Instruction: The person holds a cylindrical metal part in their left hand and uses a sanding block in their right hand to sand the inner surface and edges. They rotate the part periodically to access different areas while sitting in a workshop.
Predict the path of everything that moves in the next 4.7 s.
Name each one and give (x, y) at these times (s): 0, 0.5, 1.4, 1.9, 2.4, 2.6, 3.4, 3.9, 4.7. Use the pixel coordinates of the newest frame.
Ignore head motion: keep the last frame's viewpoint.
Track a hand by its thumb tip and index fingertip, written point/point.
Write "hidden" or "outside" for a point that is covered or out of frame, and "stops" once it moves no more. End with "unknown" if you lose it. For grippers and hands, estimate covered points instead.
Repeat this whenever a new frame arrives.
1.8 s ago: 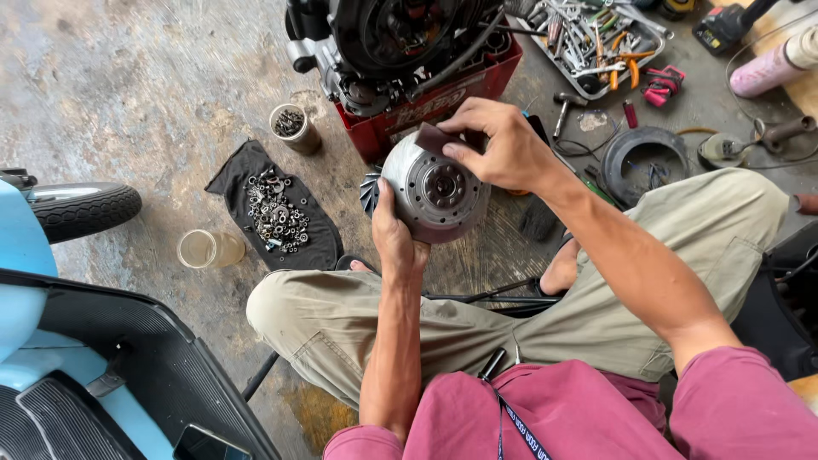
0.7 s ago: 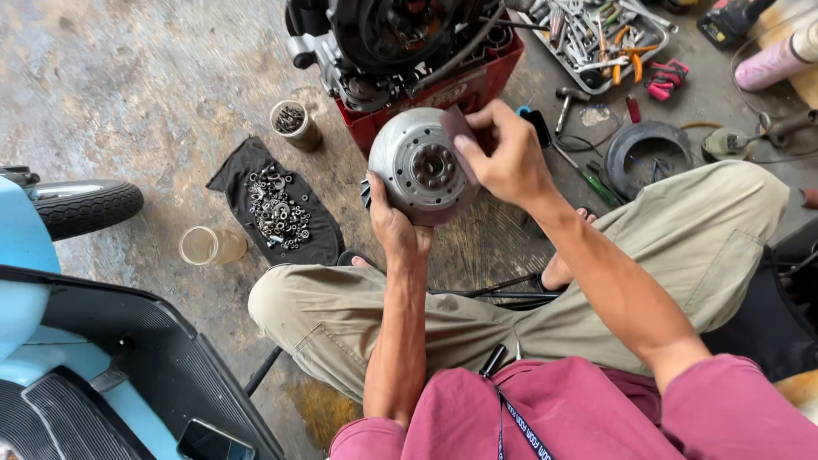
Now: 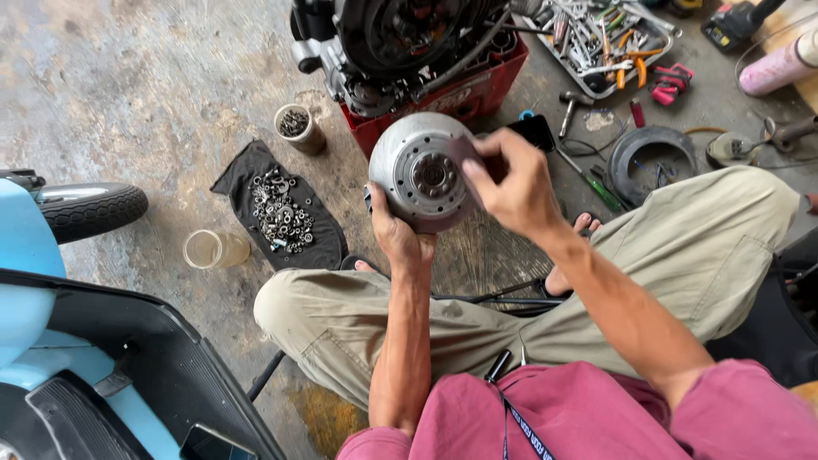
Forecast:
round silver metal flywheel: (426, 172) (430, 181) (440, 183) (452, 187) (450, 184) (455, 187) stops
maroon sandpaper block: (470, 164) (457, 148) (469, 151) (449, 157) (462, 155) (463, 158) (450, 154) (432, 177) (427, 190)
left hand: (371, 180)/(391, 169) (377, 183)/(398, 172) (383, 181)/(407, 173) (400, 177)/(424, 179) (400, 179)/(422, 179) (403, 179)/(425, 179) (398, 182)/(425, 172) (400, 180)/(427, 165) (401, 178)/(424, 174)
right hand: (469, 165)/(476, 154) (453, 152)/(459, 138) (464, 157)/(468, 143) (448, 159)/(450, 151) (458, 156)/(462, 147) (461, 158)/(462, 154) (474, 139)/(455, 148) (449, 159)/(432, 169) (425, 176)/(431, 180)

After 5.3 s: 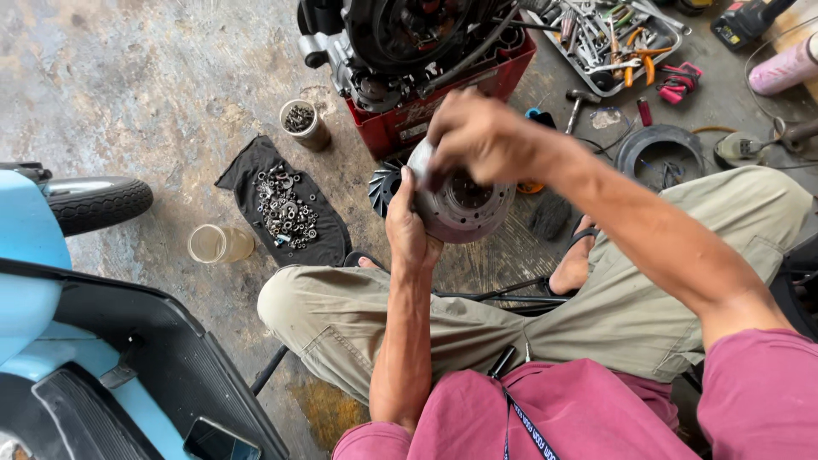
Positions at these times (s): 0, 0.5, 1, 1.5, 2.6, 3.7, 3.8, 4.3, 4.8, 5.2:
round silver metal flywheel: (461, 187) (455, 185) (459, 189) (458, 188) (456, 189) (448, 185) (444, 180) (443, 180) (439, 170) (440, 165)
maroon sandpaper block: (441, 175) (422, 192) (434, 169) (426, 184) (430, 176) (432, 134) (448, 136) (450, 139) (484, 161) (479, 140)
left hand: (406, 163)/(430, 161) (402, 160)/(425, 158) (407, 166)/(427, 162) (403, 164)/(424, 163) (400, 161)/(419, 162) (388, 177)/(407, 162) (383, 178)/(404, 161) (386, 170)/(406, 163) (378, 168)/(400, 160) (378, 169)/(399, 158)
right hand: (447, 151)/(445, 171) (428, 164)/(430, 188) (430, 150)/(436, 162) (436, 157)/(430, 188) (434, 149)/(429, 181) (443, 130)/(431, 121) (457, 132)/(450, 125) (448, 142)/(453, 129) (485, 159)/(496, 144) (476, 133)/(487, 126)

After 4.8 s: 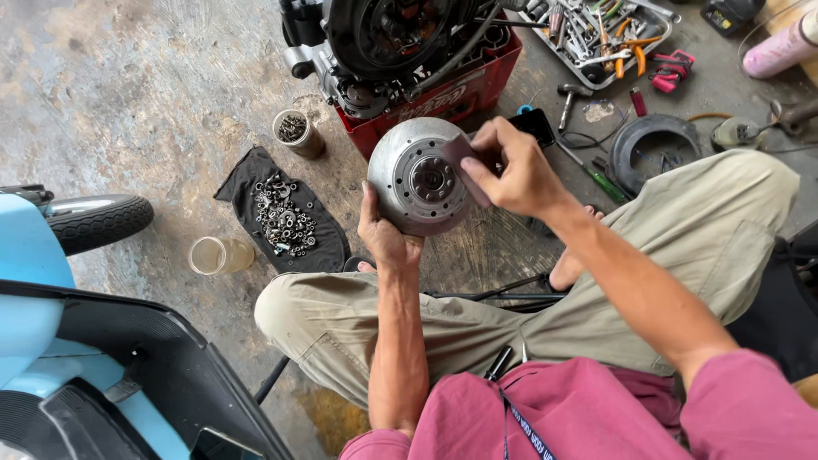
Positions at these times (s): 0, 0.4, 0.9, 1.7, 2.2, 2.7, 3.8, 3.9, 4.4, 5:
round silver metal flywheel: (424, 176) (425, 172) (418, 163) (406, 159) (406, 160) (410, 162) (410, 164) stops
maroon sandpaper block: (467, 166) (460, 146) (458, 172) (444, 189) (449, 181) (455, 171) (451, 183) (453, 179) (457, 168) (451, 196)
right hand: (468, 164)/(476, 149) (457, 139)/(467, 132) (461, 159)/(472, 158) (448, 174)/(460, 179) (454, 165)/(464, 172) (461, 153)/(472, 163) (457, 165)/(468, 175) (455, 163)/(467, 171) (466, 151)/(477, 162) (452, 179)/(465, 186)

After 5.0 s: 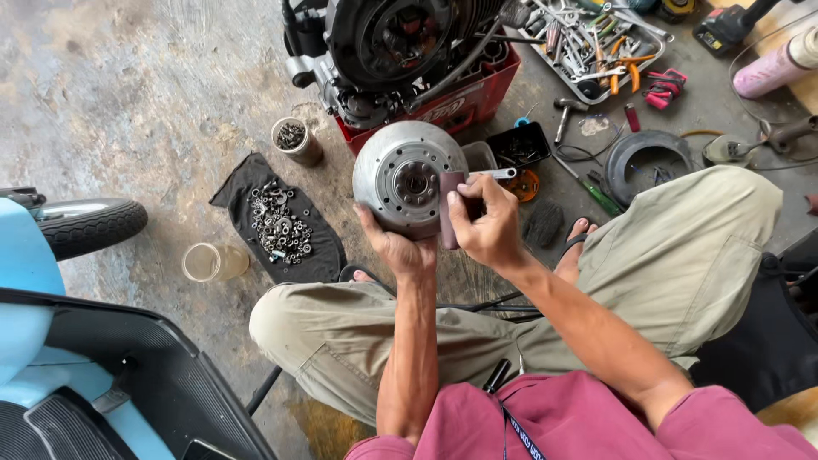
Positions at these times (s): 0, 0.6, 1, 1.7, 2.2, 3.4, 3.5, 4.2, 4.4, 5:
round silver metal flywheel: (412, 180) (410, 182) (411, 183) (413, 181) (421, 181) (485, 153) (486, 147) (470, 160) (472, 177) (463, 180)
maroon sandpaper block: (451, 208) (450, 179) (449, 187) (448, 161) (462, 187) (560, 186) (562, 186) (531, 151) (524, 143) (494, 150)
left hand: (358, 197)/(378, 173) (359, 202)/(377, 180) (358, 203)/(378, 179) (360, 196)/(380, 177) (362, 196)/(387, 169) (392, 127)/(429, 126) (402, 134)/(430, 122) (406, 163)/(431, 149) (420, 169)/(445, 162) (408, 156)/(439, 156)
right hand: (453, 192)/(465, 199) (454, 161)/(463, 167) (453, 169)/(462, 174) (447, 144)/(456, 144) (462, 178)/(471, 180) (559, 133)/(536, 120) (561, 134)/(539, 121) (513, 143)/(501, 146) (500, 142)/(509, 136) (493, 154)/(488, 136)

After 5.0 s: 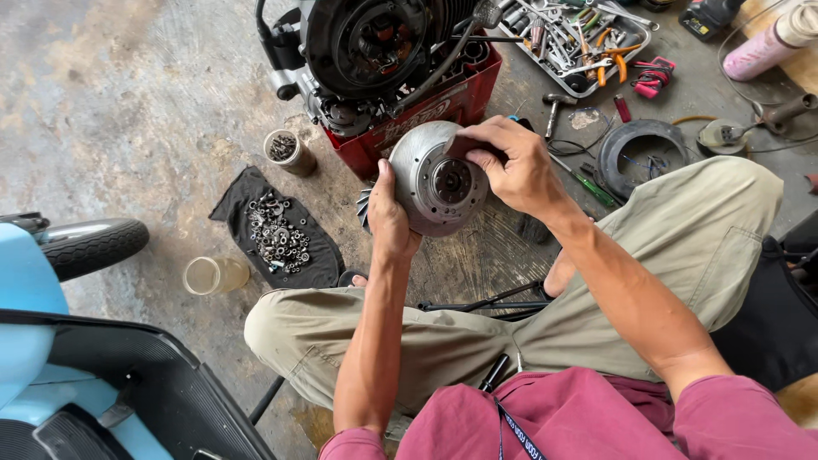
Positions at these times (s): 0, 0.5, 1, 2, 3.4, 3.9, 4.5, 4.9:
round silver metal flywheel: (438, 179) (428, 184) (414, 182) (395, 174) (406, 177) (387, 174) (384, 172) (382, 179)
maroon sandpaper block: (465, 147) (427, 158) (418, 148) (395, 168) (437, 175) (408, 169) (395, 160) (431, 165)
left hand: (382, 158)/(414, 157) (374, 170)/(406, 163) (353, 176)/(381, 161) (340, 170)/(369, 164) (342, 185)/(369, 165) (330, 181)/(356, 171) (333, 184)/(358, 172) (317, 190)/(342, 176)
right hand: (464, 151)/(458, 133) (431, 147)/(410, 148) (419, 140)/(397, 144) (382, 167)/(379, 160) (425, 177)/(439, 163) (403, 166)/(418, 168) (393, 161)/(408, 163) (424, 158)/(436, 153)

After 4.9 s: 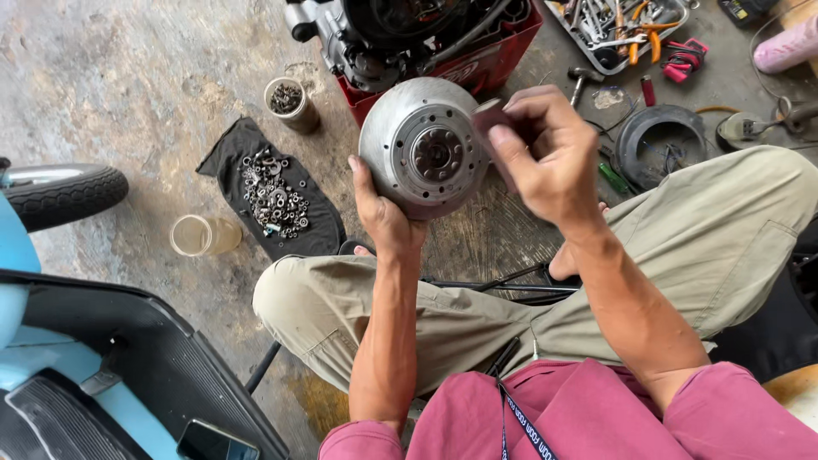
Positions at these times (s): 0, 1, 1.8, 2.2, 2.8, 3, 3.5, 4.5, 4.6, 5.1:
maroon sandpaper block: (498, 138) (450, 133) (444, 126) (449, 158) (445, 128) (488, 138) (464, 162) (450, 154) (453, 139) (453, 149)
left hand: (352, 155)/(380, 141) (369, 152)/(397, 147) (360, 159)/(390, 140) (359, 159)/(389, 135) (371, 156)/(401, 137) (362, 153)/(387, 133) (363, 149)/(392, 133) (352, 166)/(377, 136) (357, 166)/(377, 140) (355, 158)/(387, 142)
right hand: (492, 129)/(506, 125) (447, 130)/(455, 124) (437, 124)/(455, 116) (446, 138)/(463, 131) (439, 130)/(450, 118) (483, 136)/(494, 119) (459, 146)/(479, 137) (450, 130)/(466, 135) (455, 112)/(471, 119) (456, 122)/(473, 133)

